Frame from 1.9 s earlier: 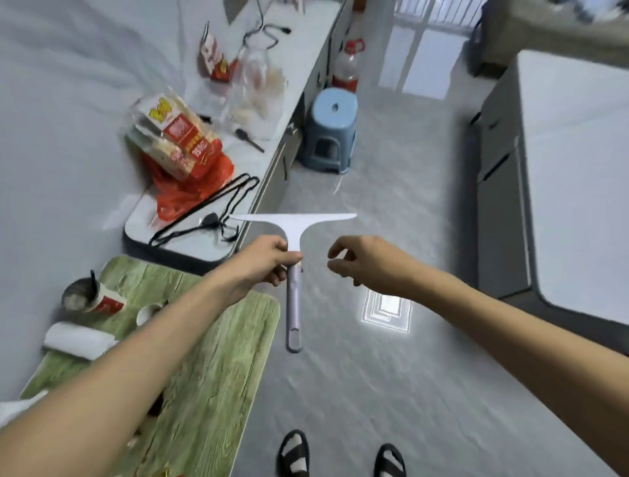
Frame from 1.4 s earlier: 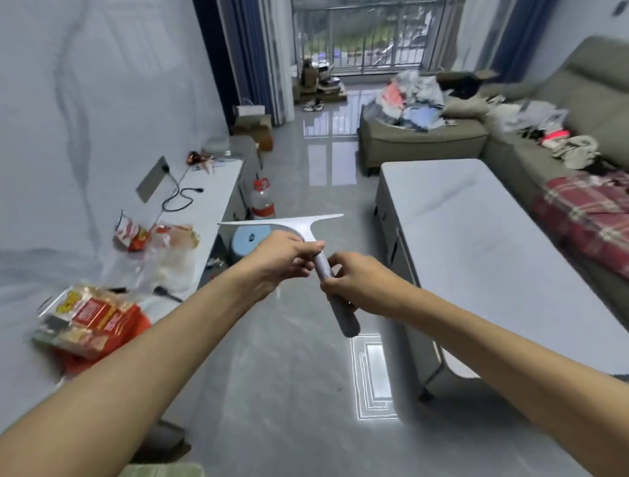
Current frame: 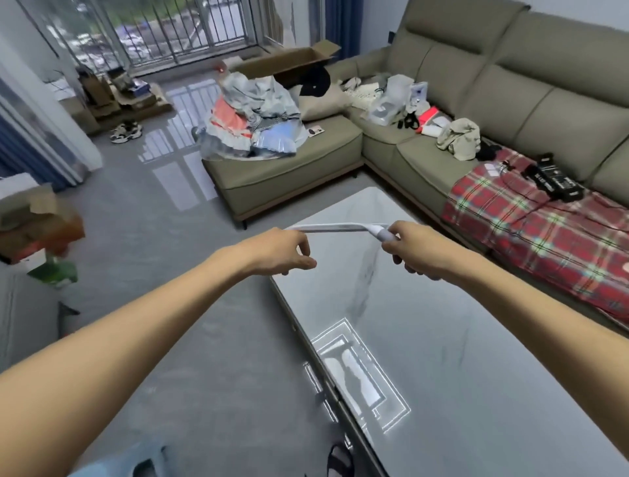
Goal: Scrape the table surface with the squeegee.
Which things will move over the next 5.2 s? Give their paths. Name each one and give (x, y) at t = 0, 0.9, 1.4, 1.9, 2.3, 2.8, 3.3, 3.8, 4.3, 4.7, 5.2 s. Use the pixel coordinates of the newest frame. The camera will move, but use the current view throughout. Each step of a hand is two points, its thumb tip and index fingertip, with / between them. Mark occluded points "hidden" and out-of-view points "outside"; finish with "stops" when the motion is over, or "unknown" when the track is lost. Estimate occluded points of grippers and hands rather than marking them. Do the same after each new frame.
white squeegee: (377, 231) (363, 204) (374, 187) (375, 215) (382, 206) (375, 195) (351, 207) (373, 193) (341, 223) (324, 209) (324, 209)
left hand: (317, 258)/(308, 255) (318, 222)/(318, 212) (331, 231)/(329, 220) (330, 230)/(329, 218) (329, 232)/(330, 218) (322, 223)/(325, 211) (317, 233)/(317, 221) (317, 232)/(318, 220) (302, 225)/(308, 221) (289, 226)/(286, 229) (281, 232)/(278, 232)
right hand: (380, 232)/(384, 245) (365, 206)/(369, 213) (375, 193)/(375, 193) (379, 219)/(380, 217) (384, 214)/(386, 211) (375, 198)/(378, 198) (356, 217)/(356, 211) (371, 200)/(374, 200) (349, 231)/(347, 224) (326, 222)/(328, 213) (328, 217)/(328, 212)

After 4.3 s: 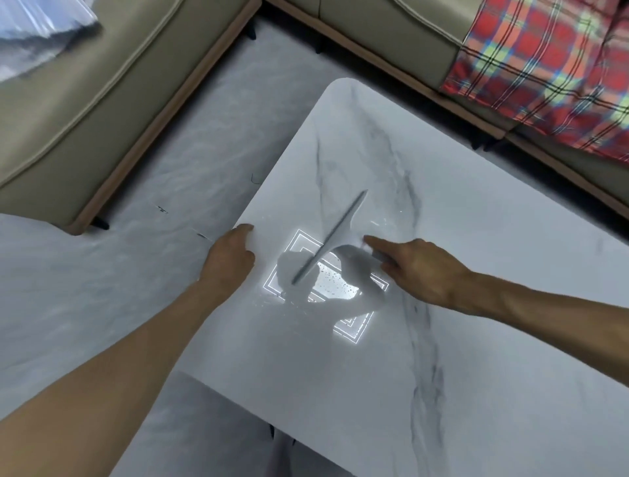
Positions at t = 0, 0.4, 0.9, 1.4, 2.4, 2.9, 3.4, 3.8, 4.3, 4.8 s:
white squeegee: (351, 239) (283, 204) (292, 216) (313, 282) (177, 372) (317, 333) (263, 377) (325, 383) (312, 375) (176, 377)
left hand: (242, 252)/(247, 229) (213, 276)/(210, 291) (201, 301)/(193, 304) (196, 316)/(184, 301) (134, 344)/(141, 364) (204, 351)/(192, 318) (223, 377)/(215, 340) (224, 388)/(229, 352) (206, 378)/(199, 386) (139, 378)/(124, 426)
right hand: (384, 261)/(365, 236) (306, 242)/(295, 209) (317, 243)/(304, 220) (354, 295)/(329, 272) (217, 369)/(196, 359) (357, 338)/(333, 320) (306, 378)/(282, 366) (367, 383)/(342, 369) (354, 375)/(331, 359) (213, 372)/(195, 359)

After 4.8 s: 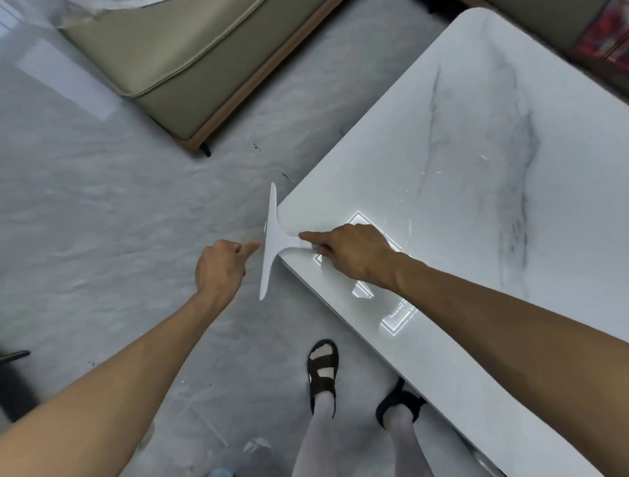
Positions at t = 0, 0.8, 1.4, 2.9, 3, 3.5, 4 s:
white squeegee: (285, 241) (381, 263) (396, 290) (360, 262) (418, 279) (537, 333) (455, 352)
left hand: (253, 238)/(238, 270) (334, 261)/(329, 238) (342, 265)/(341, 250) (310, 275)/(305, 255) (339, 283)/(336, 260) (396, 297)/(396, 281) (384, 314)/(386, 299)
right hand: (318, 243)/(302, 232) (424, 273)/(401, 258) (437, 301)/(415, 283) (404, 274)/(385, 260) (461, 295)/(441, 279) (584, 360)/(558, 334) (500, 361)/(476, 343)

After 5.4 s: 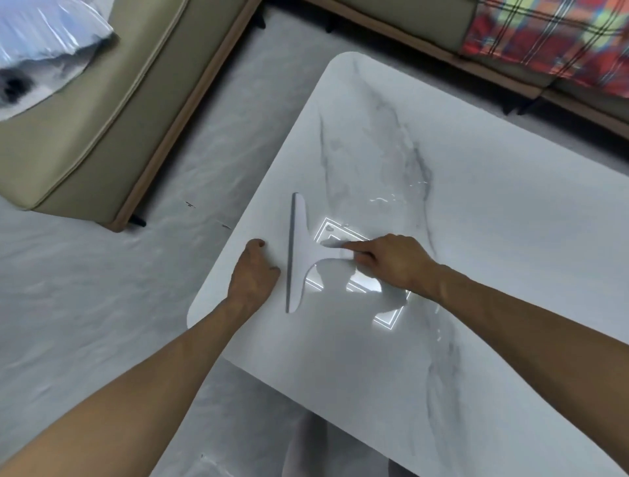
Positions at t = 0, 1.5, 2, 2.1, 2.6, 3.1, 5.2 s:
white squeegee: (314, 252) (395, 169) (510, 244) (531, 242) (460, 102) (537, 196) (605, 175)
left hand: (273, 268)/(260, 243) (299, 256)/(313, 253) (361, 230)/(355, 219) (380, 233)/(363, 211) (395, 235)/(368, 208) (395, 239)/(371, 210) unknown
right hand: (355, 251)/(336, 244) (442, 197)/(422, 173) (575, 272)/(547, 246) (588, 257)/(562, 233) (484, 128)/(475, 114) (580, 239)/(570, 218) (607, 207)/(605, 187)

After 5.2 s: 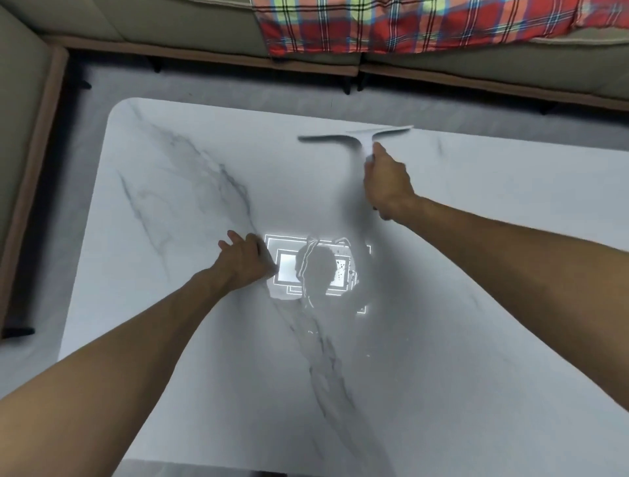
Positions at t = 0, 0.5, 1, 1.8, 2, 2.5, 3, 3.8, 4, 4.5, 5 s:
white squeegee: (365, 139) (384, 248) (416, 136) (390, 140) (337, 167) (363, 283) (390, 227) (401, 353) (386, 360) (270, 461) (347, 432)
right hand: (376, 167)/(374, 148) (439, 269)/(419, 248) (431, 157)/(422, 152) (403, 169)/(397, 163) (355, 201)/(351, 182) (416, 303)/(397, 281) (406, 243)/(400, 243) (458, 371)/(435, 349) (438, 381)/(418, 352) (318, 442)/(294, 429) (403, 434)/(377, 407)

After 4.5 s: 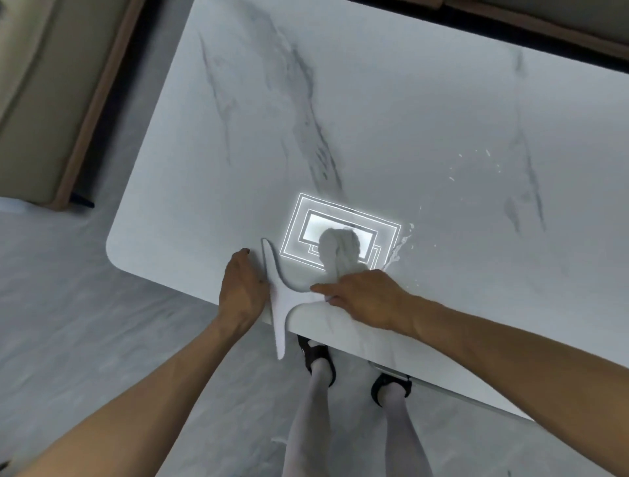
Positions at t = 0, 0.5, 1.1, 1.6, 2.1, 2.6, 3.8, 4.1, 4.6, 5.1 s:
white squeegee: (291, 298) (368, 281) (404, 307) (534, 297) (393, 358) (539, 333) (586, 272) (546, 285) (357, 326) (500, 207)
left hand: (262, 281)/(248, 252) (277, 273)/(276, 257) (349, 308)/(349, 292) (381, 310)/(365, 287) (342, 331)/(344, 323) (409, 343)/(402, 326) (423, 299)/(412, 290) (404, 282)/(401, 304) (316, 291)/(310, 279) (409, 238)/(403, 225)
right hand: (337, 293)/(316, 281) (422, 288)/(401, 266) (451, 307)/(429, 294) (595, 301)/(562, 287) (435, 355)/(413, 343) (606, 332)/(572, 317) outside/(623, 271) (609, 289)/(580, 273) (391, 310)/(374, 303) (553, 208)/(529, 203)

